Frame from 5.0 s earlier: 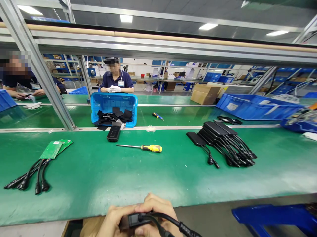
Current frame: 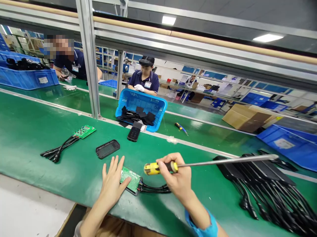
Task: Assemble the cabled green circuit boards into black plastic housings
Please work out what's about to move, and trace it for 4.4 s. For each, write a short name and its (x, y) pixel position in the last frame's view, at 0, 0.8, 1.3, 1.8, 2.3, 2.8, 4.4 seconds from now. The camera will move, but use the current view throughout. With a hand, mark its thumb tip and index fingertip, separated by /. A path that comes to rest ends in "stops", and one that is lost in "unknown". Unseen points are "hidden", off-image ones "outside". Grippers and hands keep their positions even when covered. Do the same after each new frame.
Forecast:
yellow-handled screwdriver: (191, 165) (158, 159) (168, 161) stops
cabled green circuit board: (130, 179) (129, 179) (125, 185) (118, 199) (117, 204) (118, 205) (137, 195)
black plastic housing: (130, 184) (129, 184) (123, 188) (118, 203) (116, 207) (120, 211) (139, 197)
left hand: (126, 175)/(123, 158) (127, 176)/(123, 158) (127, 174)/(126, 167) (120, 194)/(123, 181) (116, 204)/(121, 187) (120, 215)/(129, 195) (137, 189)/(142, 180)
right hand: (157, 160)/(159, 163) (163, 161)/(161, 162) (142, 201)/(143, 204) (136, 213)/(135, 231) (138, 215)/(136, 225) (133, 220)/(136, 233) (146, 225)/(142, 211)

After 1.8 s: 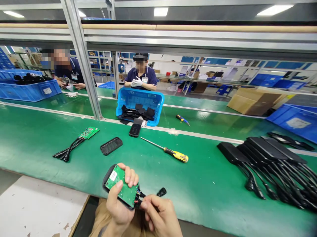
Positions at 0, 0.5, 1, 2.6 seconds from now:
cabled green circuit board: (122, 186) (121, 190) (122, 190) (137, 180)
black plastic housing: (120, 188) (119, 190) (120, 191) (138, 181)
left hand: (122, 181)/(124, 170) (118, 188)/(122, 175) (121, 194)/(128, 179) (136, 174)/(141, 167)
right hand: (141, 198)/(141, 214) (141, 198)/(141, 209) (137, 203)/(142, 215) (147, 205)/(145, 196)

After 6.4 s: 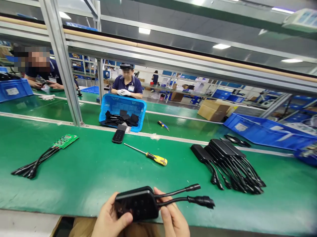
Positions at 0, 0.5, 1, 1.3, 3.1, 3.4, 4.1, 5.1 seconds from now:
black plastic housing: (137, 205) (133, 227) (133, 223) (147, 222) hidden hidden hidden hidden
black plastic housing cover: (135, 192) (132, 221) (133, 215) (150, 213) hidden hidden hidden hidden
cabled green circuit board: (65, 141) (65, 141) (65, 141) (65, 141) hidden hidden hidden (126, 187)
black plastic housing: (118, 136) (118, 136) (118, 136) (118, 136) (118, 136) (119, 134) (112, 161) (121, 188)
right hand: (160, 205)/(155, 193) (147, 222)/(143, 214) (148, 230)/(141, 212) outside/(141, 194) unknown

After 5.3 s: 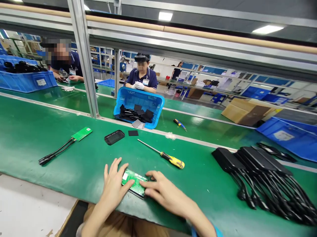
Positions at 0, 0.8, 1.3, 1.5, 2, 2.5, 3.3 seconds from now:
yellow-handled screwdriver: (164, 155) (184, 173) (164, 157) (167, 164) stops
cabled green circuit board: (135, 182) (136, 184) (134, 182) (133, 182) (119, 189) (114, 200) (119, 196)
black plastic housing: (134, 186) (133, 186) (131, 186) (130, 185) (114, 197) (109, 213) (118, 202)
left hand: (131, 178)/(130, 166) (130, 178)/(131, 162) (131, 179)/(127, 160) (130, 180)/(125, 160) (118, 180)/(124, 174) (109, 200)/(122, 192) (118, 178)/(125, 182)
right hand: (148, 185)/(142, 179) (155, 170)/(156, 177) (167, 161)/(168, 163) (159, 171)/(161, 172) (138, 207)/(137, 209) (135, 209)/(132, 228) (144, 213)/(142, 211)

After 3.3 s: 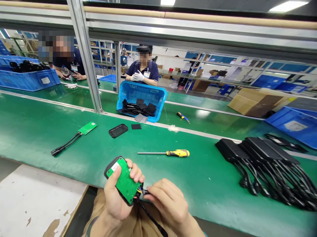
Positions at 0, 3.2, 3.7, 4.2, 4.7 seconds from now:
black plastic housing: (123, 181) (148, 193) (149, 194) (150, 178) (150, 202)
black plastic housing cover: (118, 130) (154, 191) (154, 193) (148, 167) (150, 197)
left hand: (122, 165)/(129, 169) (151, 204)/(149, 166) (150, 213)/(148, 167) (144, 182)/(140, 172) (152, 212)/(156, 202)

